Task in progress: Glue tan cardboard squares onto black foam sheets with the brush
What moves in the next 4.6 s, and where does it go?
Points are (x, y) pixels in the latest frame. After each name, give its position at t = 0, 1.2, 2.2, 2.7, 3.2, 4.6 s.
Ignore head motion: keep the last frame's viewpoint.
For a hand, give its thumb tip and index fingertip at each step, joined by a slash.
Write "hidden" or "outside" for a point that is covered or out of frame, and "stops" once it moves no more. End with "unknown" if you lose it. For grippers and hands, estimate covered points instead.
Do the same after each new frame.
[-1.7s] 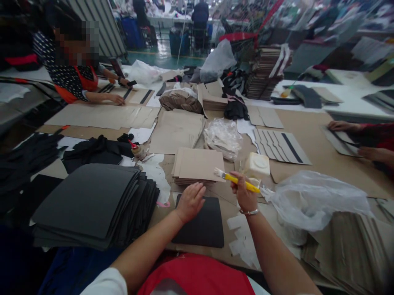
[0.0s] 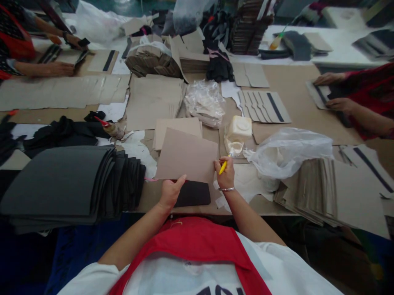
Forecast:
yellow-handled glue brush: (224, 166) (210, 178) (210, 174) (187, 171) (211, 171) (215, 170)
tan cardboard square: (188, 156) (183, 181) stops
left hand: (184, 174)/(183, 173) (165, 185)/(165, 190) (173, 188)/(179, 182) (184, 196)/(185, 184) (184, 196)/(185, 185) (180, 180)/(177, 183)
right hand: (215, 161)/(220, 160) (203, 179)/(204, 179) (202, 179)/(205, 174) (182, 167)/(181, 171) (206, 167)/(207, 170) (206, 172)/(211, 168)

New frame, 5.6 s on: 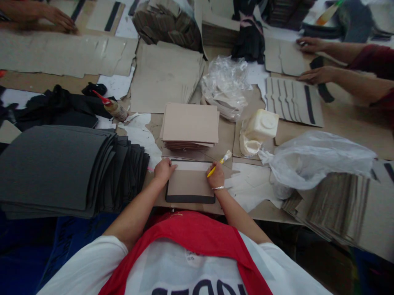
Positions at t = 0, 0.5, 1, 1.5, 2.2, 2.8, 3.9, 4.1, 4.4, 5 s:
yellow-handled glue brush: (218, 165) (207, 173) (201, 180) (194, 186) (181, 185) (206, 174) (248, 160) (205, 119) (186, 119) (230, 106)
black foam sheet: (52, 164) (52, 164) (52, 164) (67, 162) (71, 165) (147, 183) (194, 184) stops
left hand: (175, 165)/(171, 164) (180, 176)/(183, 168) (31, 173)/outside (25, 164)/(1, 162) (31, 170)/(2, 172) (111, 197)/(105, 192) (186, 176)/(186, 167) (206, 158)/(210, 139) (203, 157)/(206, 139) (204, 155)/(208, 140)
right hand: (212, 168)/(214, 163) (204, 180)/(200, 173) (190, 187)/(190, 180) (183, 193)/(182, 187) (171, 194)/(169, 185) (190, 180)/(194, 169) (249, 157)/(240, 149) (198, 114)/(199, 118) (179, 119)/(180, 122) (224, 105)/(222, 108)

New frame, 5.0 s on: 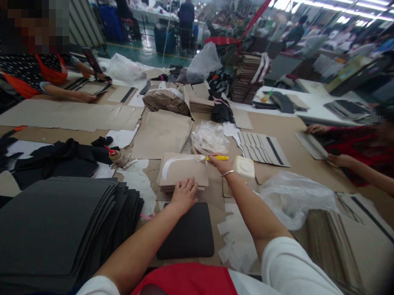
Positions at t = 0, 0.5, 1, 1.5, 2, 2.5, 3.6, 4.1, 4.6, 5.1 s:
yellow-handled glue brush: (213, 158) (237, 187) (222, 198) (233, 224) (215, 219) (213, 217) (218, 216) (196, 211) (238, 234) (230, 238)
tan cardboard square: (183, 170) (185, 172) (198, 174) (195, 229) (185, 224) stops
left hand: (196, 198)/(199, 184) (194, 189)/(192, 182) (188, 201)/(184, 198) (167, 227)/(168, 230) (164, 223)/(163, 229) (164, 223)/(162, 230) (173, 231)/(178, 221) (180, 237)/(177, 219) (182, 238)/(181, 224) (181, 239)/(182, 224)
right hand: (209, 157)/(207, 159) (233, 184)/(230, 181) (216, 193)/(219, 190) (221, 225)/(227, 222) (207, 220)/(210, 220) (206, 219)/(208, 217) (210, 215)/(213, 208) (191, 208)/(191, 209) (230, 231)/(228, 224) (223, 236)/(223, 234)

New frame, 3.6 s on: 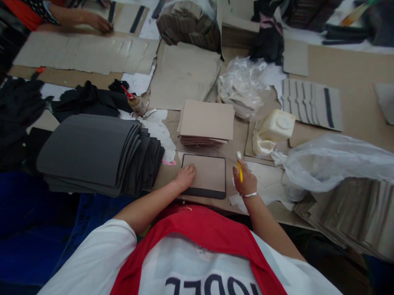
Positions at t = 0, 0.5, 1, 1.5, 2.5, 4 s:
yellow-handled glue brush: (240, 168) (217, 162) (257, 186) (246, 188) (232, 161) hidden
white fabric strip: hidden hidden hidden (239, 187) (205, 161) (206, 160)
left hand: (193, 175)/(197, 169) (199, 181)/(197, 168) (200, 182)/(200, 171) (200, 182)/(201, 172) (190, 161)/(187, 165) (123, 167)/(120, 158)
right hand: (232, 166)/(235, 161) (212, 158)/(211, 160) (249, 182)/(247, 177) (240, 185)/(241, 184) (224, 161)/(227, 160) unknown

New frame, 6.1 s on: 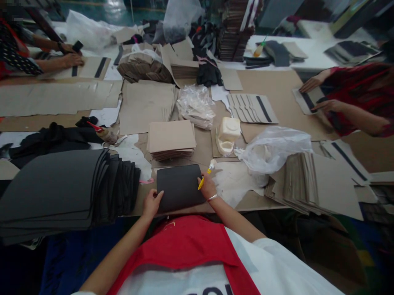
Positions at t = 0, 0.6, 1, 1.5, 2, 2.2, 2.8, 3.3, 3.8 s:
yellow-handled glue brush: (206, 175) (240, 162) (227, 165) (210, 175) (244, 153) (240, 147) (237, 151) (245, 149) (163, 131)
left hand: (162, 191)/(158, 196) (185, 200)/(185, 185) (192, 183)/(191, 169) (192, 182)/(191, 169) (189, 205)/(194, 191) (186, 208)/(191, 196) (181, 206)/(184, 195) (188, 196)/(187, 184) (182, 159)/(179, 146)
right hand: (198, 178)/(200, 175) (238, 156)/(234, 156) (222, 163)/(222, 158) (203, 177)/(204, 173) (240, 149)/(238, 149) (235, 143)/(233, 146) (232, 150)/(231, 148) (237, 143)/(236, 145) (158, 129)/(160, 132)

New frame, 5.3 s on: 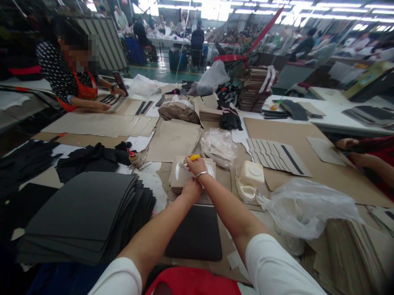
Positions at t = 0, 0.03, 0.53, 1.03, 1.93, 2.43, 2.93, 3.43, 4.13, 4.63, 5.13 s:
yellow-handled glue brush: (191, 159) (192, 159) (237, 169) (232, 191) (225, 225) (222, 224) (221, 222) (219, 218) (217, 216) (190, 211) (219, 216)
tan cardboard square: (192, 170) (192, 170) (194, 172) (197, 169) (193, 227) stops
left hand: (199, 187)/(200, 183) (199, 187)/(199, 183) (200, 188)/(197, 184) (193, 193)/(188, 188) (170, 235)/(169, 241) (169, 234)/(168, 241) (170, 235)/(168, 243) (168, 232)/(168, 225) (195, 236)/(193, 216) (192, 237)/(198, 229) (194, 237)/(198, 228)
right hand: (187, 158)/(186, 161) (188, 158)/(187, 162) (233, 165)/(231, 166) (221, 189)/(225, 186) (215, 226)/(219, 225) (213, 226)/(216, 224) (214, 226)/(215, 223) (214, 225)/(213, 218) (210, 221)/(211, 214) (186, 209)/(186, 209) (214, 213)/(213, 214)

